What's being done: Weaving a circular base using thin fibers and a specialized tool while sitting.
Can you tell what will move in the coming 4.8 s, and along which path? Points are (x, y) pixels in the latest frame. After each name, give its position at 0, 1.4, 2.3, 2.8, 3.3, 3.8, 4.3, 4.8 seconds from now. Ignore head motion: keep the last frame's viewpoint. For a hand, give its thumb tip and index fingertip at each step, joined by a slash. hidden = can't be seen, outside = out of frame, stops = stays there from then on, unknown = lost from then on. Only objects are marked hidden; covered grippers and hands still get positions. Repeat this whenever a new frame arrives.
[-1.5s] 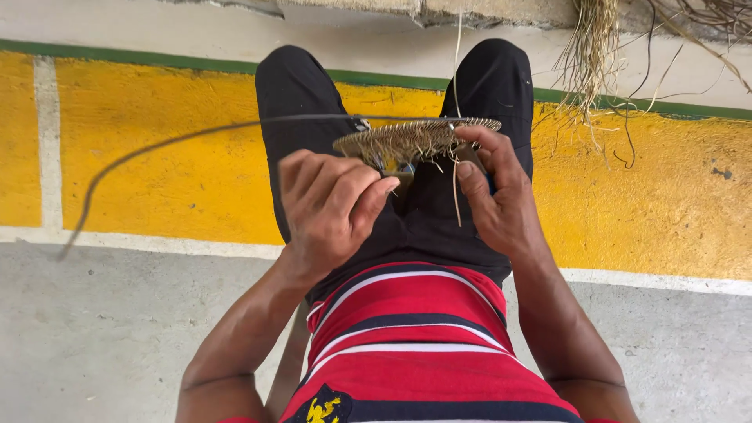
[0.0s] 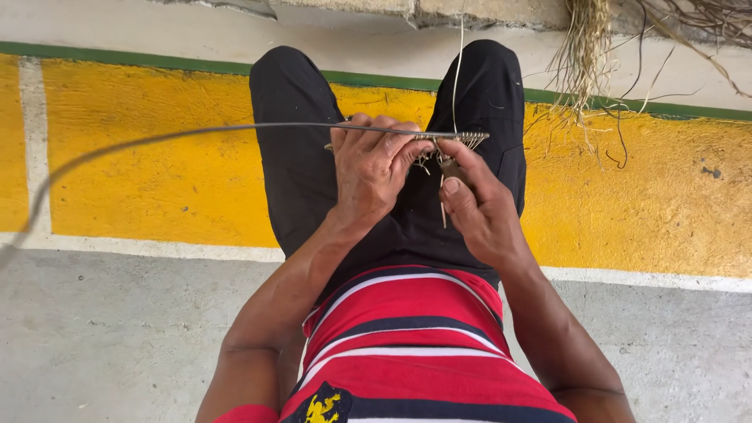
long dark vine strand: (194, 130) (212, 174) (205, 185) (221, 201) (209, 204) (198, 205) (204, 211) (218, 221)

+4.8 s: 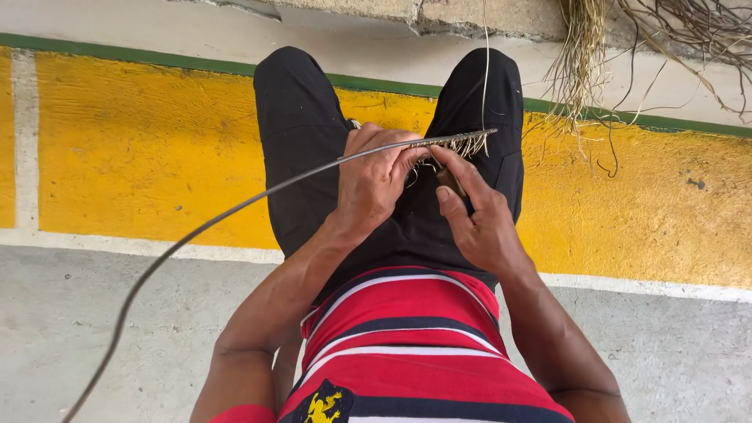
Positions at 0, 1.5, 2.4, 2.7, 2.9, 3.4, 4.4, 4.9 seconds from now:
round woven fiber base: (423, 145) (428, 143) (422, 153) (422, 171) (432, 179) (431, 180) (410, 179) (422, 171)
blue-handled awl: (449, 182) (444, 177) (455, 256) stops
thin pale fiber strand: (486, 78) (486, 78) (486, 78) (486, 78) (486, 78) (549, 93) (658, 35) (512, 77)
long dark vine strand: (217, 219) (251, 247) outside (249, 32) (232, 44) (265, 78) (220, 90) (231, 81)
left hand: (426, 153)/(419, 138) (419, 161)/(417, 139) (388, 114)/(381, 105) (389, 142)/(377, 125) (432, 140)/(423, 123) (465, 145)/(464, 135) (460, 132)/(453, 115) (478, 116)/(470, 109)
right hand: (439, 192)/(437, 151) (444, 187)/(429, 160) (497, 215)/(500, 203) (476, 163)/(477, 151) (467, 167)/(467, 157) (475, 121)/(472, 120) outside (642, 110)/(635, 92)

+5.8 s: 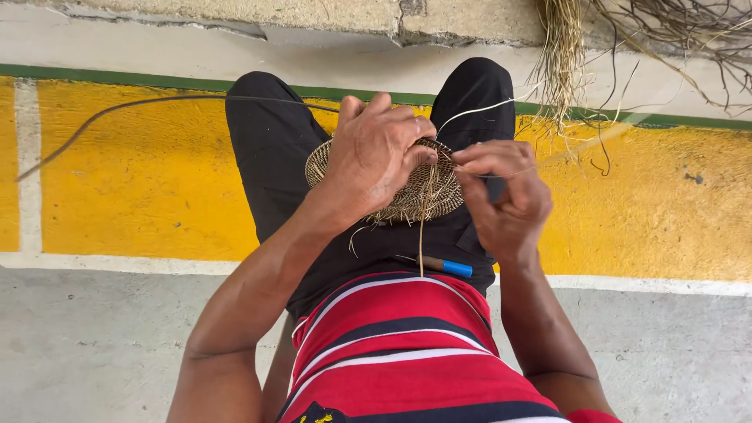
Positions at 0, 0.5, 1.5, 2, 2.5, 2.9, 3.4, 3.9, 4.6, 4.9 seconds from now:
thin pale fiber strand: (482, 110) (485, 111) (519, 222) (443, 92) (423, 88) (441, 81) (443, 85) (447, 84) (501, 63) (516, 78)
long dark vine strand: (194, 98) (200, 103) (221, 144) (226, 128) (207, 128) (210, 124) (213, 128) (213, 127) (235, 136) (225, 124)
left hand: (440, 161)/(429, 134) (436, 161)/(442, 129) (421, 191)/(417, 179) (430, 173)/(432, 167) (429, 153)/(430, 145) (431, 154)/(426, 144) (429, 150)/(427, 145) (430, 154)/(428, 146) (428, 161)/(423, 155) (425, 172)/(431, 160)
right hand: (459, 168)/(472, 170) (442, 167)/(453, 167) (435, 180)/(432, 182) (453, 96)/(446, 109) outside (451, 172)/(464, 172) (440, 177)/(452, 179) (440, 170)/(452, 173) (434, 175)/(444, 170) (502, 135)/(506, 119)

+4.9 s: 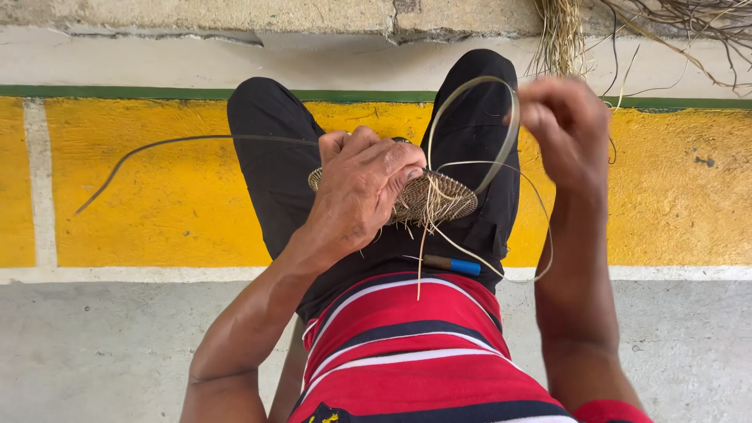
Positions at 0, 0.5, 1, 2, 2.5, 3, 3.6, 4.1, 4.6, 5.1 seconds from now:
round woven fiber base: (408, 197) (417, 207) (415, 204) (410, 203) (412, 204) (416, 202) (414, 213) (411, 221) (410, 216) (413, 209)
thin pale fiber strand: (499, 82) (456, 104) (434, 92) (344, 115) (409, 94) (463, 160) (493, 217) (535, 216) (530, 253) (507, 188)
long dark vine strand: (211, 136) (238, 133) (232, 137) (212, 144) (222, 143) (243, 148) (219, 159) (189, 140) (230, 148) (231, 143)
left hand: (418, 174)/(423, 162) (431, 193)/(428, 185) (424, 180)/(424, 174) (416, 185)/(425, 171) (408, 183)/(435, 160) (418, 180)/(440, 165) (412, 206)/(436, 181) (428, 201)/(423, 185) (427, 203)/(424, 189) (423, 191)/(428, 182)
right hand: (497, 132)/(500, 115) (470, 51)/(469, 73) (428, 131)/(432, 148) (443, 118)/(431, 145) (445, 94)/(426, 142) (421, 79)/(442, 107) (436, 186)/(422, 181) (447, 135)/(438, 139) (441, 170)/(439, 171) (442, 110)/(457, 135)

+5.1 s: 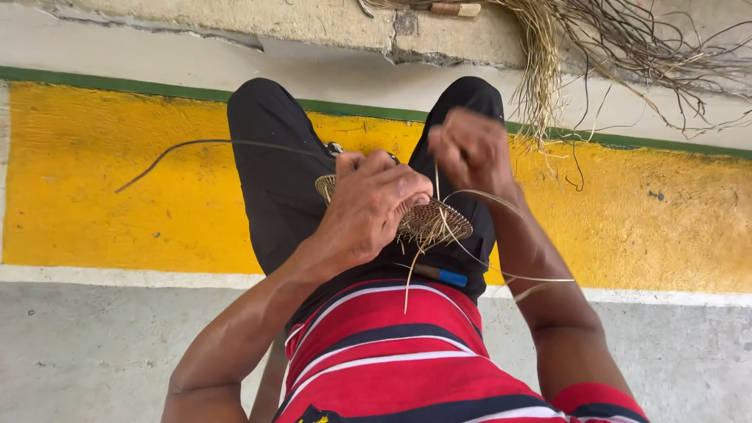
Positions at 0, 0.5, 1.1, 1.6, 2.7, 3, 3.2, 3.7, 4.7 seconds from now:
round woven fiber base: (412, 217) (410, 198) (407, 200) (408, 203) (410, 209) (410, 212) (411, 215) (415, 215) (418, 214)
thin pale fiber strand: (499, 202) (445, 99) (474, 86) (480, 93) (486, 130) (511, 157) (458, 100) (461, 106) hidden
long dark vine strand: (235, 141) (198, 136) (207, 139) (206, 140) (221, 134) (222, 133) (222, 123) (228, 135) (237, 143)
left hand: (424, 200)/(429, 192) (423, 166)/(426, 160) (423, 164)/(425, 156) (425, 165)/(426, 159) (428, 186)/(431, 171) (427, 188)/(428, 175) (426, 195)/(430, 184) (431, 195)/(434, 184) (431, 192)/(437, 182)
right hand: (441, 124)/(454, 149) outside (454, 189)/(468, 184) (441, 184)/(453, 187) (443, 176)/(457, 184) (444, 159)/(436, 169) (435, 98)/(444, 123) (433, 128)/(445, 147) unknown

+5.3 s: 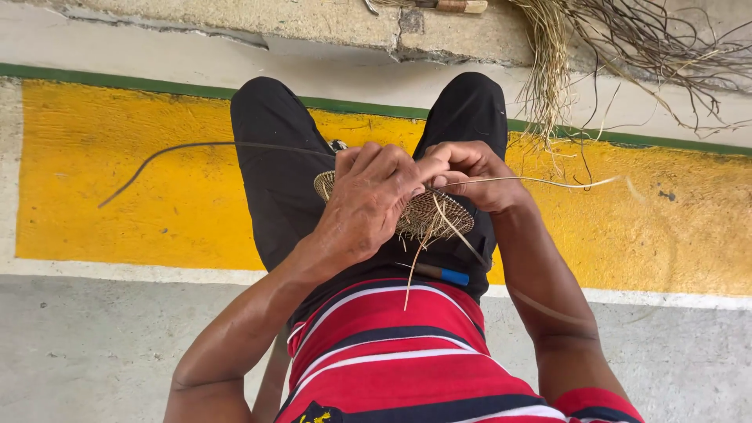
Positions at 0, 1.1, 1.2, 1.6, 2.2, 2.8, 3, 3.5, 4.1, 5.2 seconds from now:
round woven fiber base: (412, 211) (412, 199) (410, 195) (409, 196) (409, 199) (411, 206) (417, 212) (414, 205) stops
thin pale fiber strand: (529, 180) (473, 115) (466, 107) (471, 81) (468, 87) (486, 112) (488, 122) (464, 167) (416, 111) (512, 163)
long dark vine strand: (223, 143) (236, 138) (229, 137) (234, 141) (229, 144) (226, 137) (242, 133) (244, 147) (231, 142) (232, 147)
left hand: (414, 192)/(432, 176) (431, 165)/(434, 155) (429, 163)/(430, 152) (425, 157)/(426, 149) (425, 160)/(427, 151) (429, 184)/(431, 172) (432, 188)/(433, 176) (428, 178)/(430, 172) (428, 172)/(430, 164) (416, 183)/(447, 166)

